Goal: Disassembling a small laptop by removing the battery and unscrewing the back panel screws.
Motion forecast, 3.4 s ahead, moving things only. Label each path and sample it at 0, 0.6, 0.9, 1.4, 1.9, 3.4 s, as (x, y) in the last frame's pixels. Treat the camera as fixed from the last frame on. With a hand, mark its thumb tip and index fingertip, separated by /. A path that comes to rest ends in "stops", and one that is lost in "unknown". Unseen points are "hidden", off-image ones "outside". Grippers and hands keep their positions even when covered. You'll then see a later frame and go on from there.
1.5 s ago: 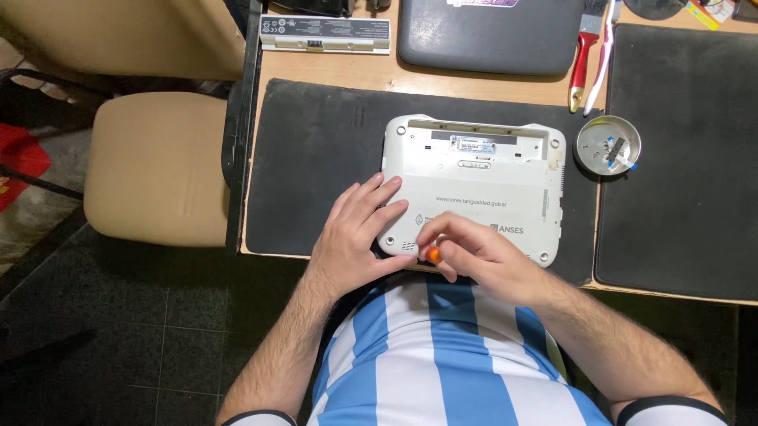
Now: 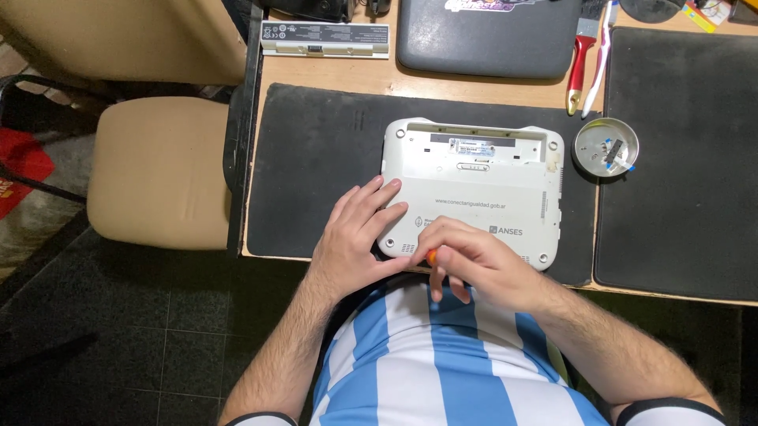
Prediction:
orange and red screwdriver: (432, 257) (437, 256) (444, 241) (509, 213) (679, 159) (391, 241)
right hand: (434, 249)/(412, 260) (423, 267)/(421, 248) (436, 250)/(422, 232) (519, 211)/(504, 205) (647, 148)/(661, 154) (390, 249)/(389, 233)

